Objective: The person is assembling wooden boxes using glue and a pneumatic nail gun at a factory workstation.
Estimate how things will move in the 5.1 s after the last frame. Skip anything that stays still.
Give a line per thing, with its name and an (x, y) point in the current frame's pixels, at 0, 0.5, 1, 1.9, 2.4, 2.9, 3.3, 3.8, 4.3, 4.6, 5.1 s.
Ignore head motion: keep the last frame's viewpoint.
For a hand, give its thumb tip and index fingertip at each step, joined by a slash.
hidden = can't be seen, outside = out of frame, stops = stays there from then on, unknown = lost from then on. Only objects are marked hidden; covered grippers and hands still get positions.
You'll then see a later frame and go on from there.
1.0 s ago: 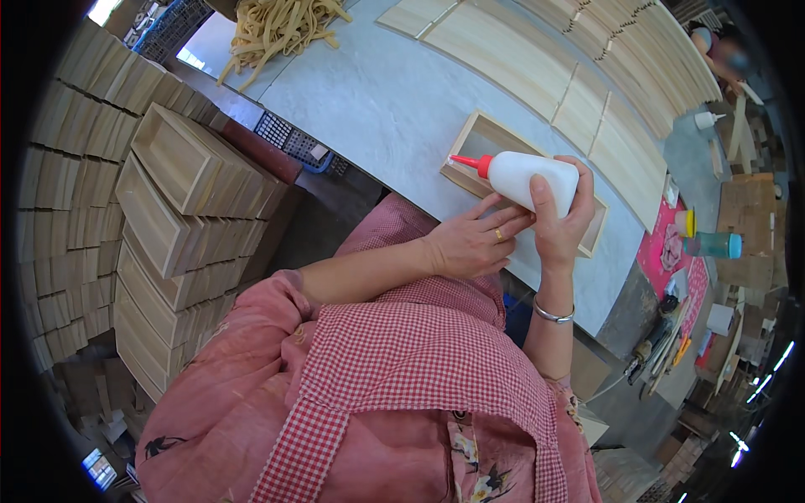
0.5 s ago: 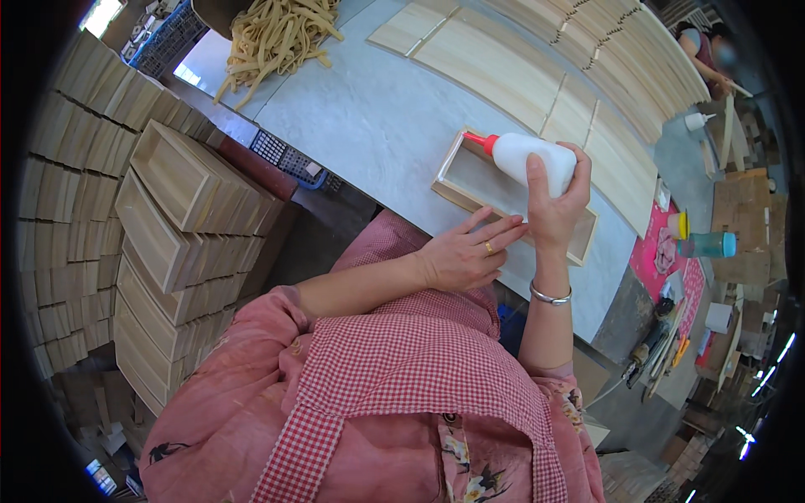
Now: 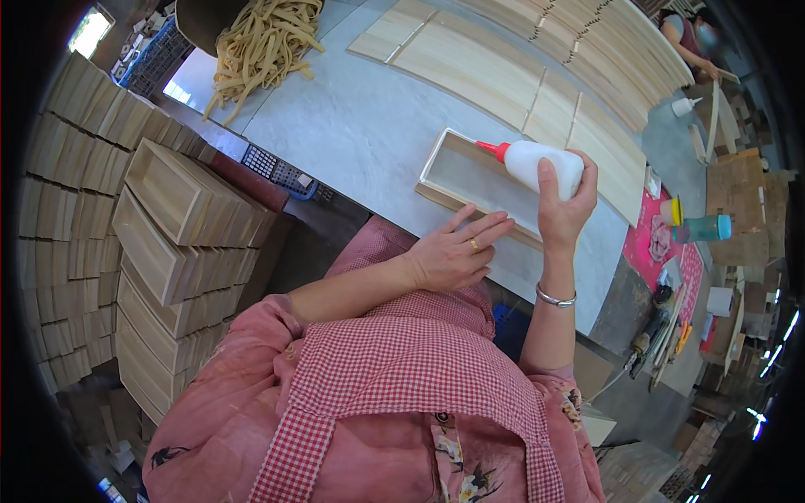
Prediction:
white glue bottle with red nozzle: (537, 167) (598, 215) (624, 243) (562, 245) (500, 204) (568, 249) (608, 284) (626, 273) (660, 228) stops
left hand: (485, 268)/(485, 253) (482, 267)/(481, 254) (480, 266)/(478, 251) (481, 264)/(486, 247) (480, 266)/(484, 243) (479, 264)/(486, 242) (477, 265)/(483, 242) (475, 262)/(486, 235) (463, 260)/(473, 238) (456, 248)/(468, 226) (463, 253)/(475, 230)
right hand: (545, 164)/(568, 154) (605, 214)/(623, 209) (630, 242)/(644, 240) (573, 248)/(588, 237) (511, 202)/(533, 187) (577, 247)/(595, 237) (615, 281)/(628, 276) (631, 276)/(643, 275) (649, 230)/(663, 239) (661, 283)/(670, 289) (589, 416)/(575, 438)

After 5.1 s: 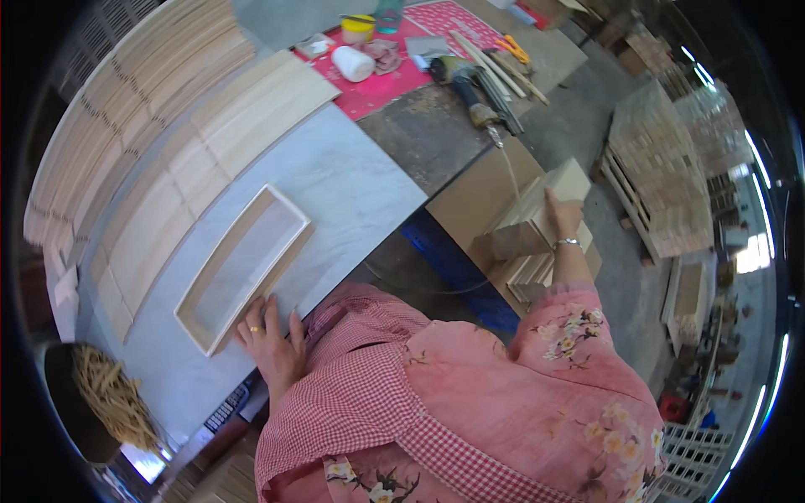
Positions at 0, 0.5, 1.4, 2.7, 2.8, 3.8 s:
thin rectangular wooden panel: (557, 199) (297, 151) (226, 284) (241, 266) stops
left hand: (292, 316)/(272, 300) (254, 350)/(238, 348) (220, 350)/(212, 347) (212, 363)/(205, 361) (212, 358)/(203, 355) (290, 258)/(264, 245)
right hand: (548, 188)/(569, 206) (373, 191)/(336, 129) (276, 258)/(217, 241) (321, 216)/(318, 215) (316, 210)/(313, 209) (321, 170)/(319, 151)

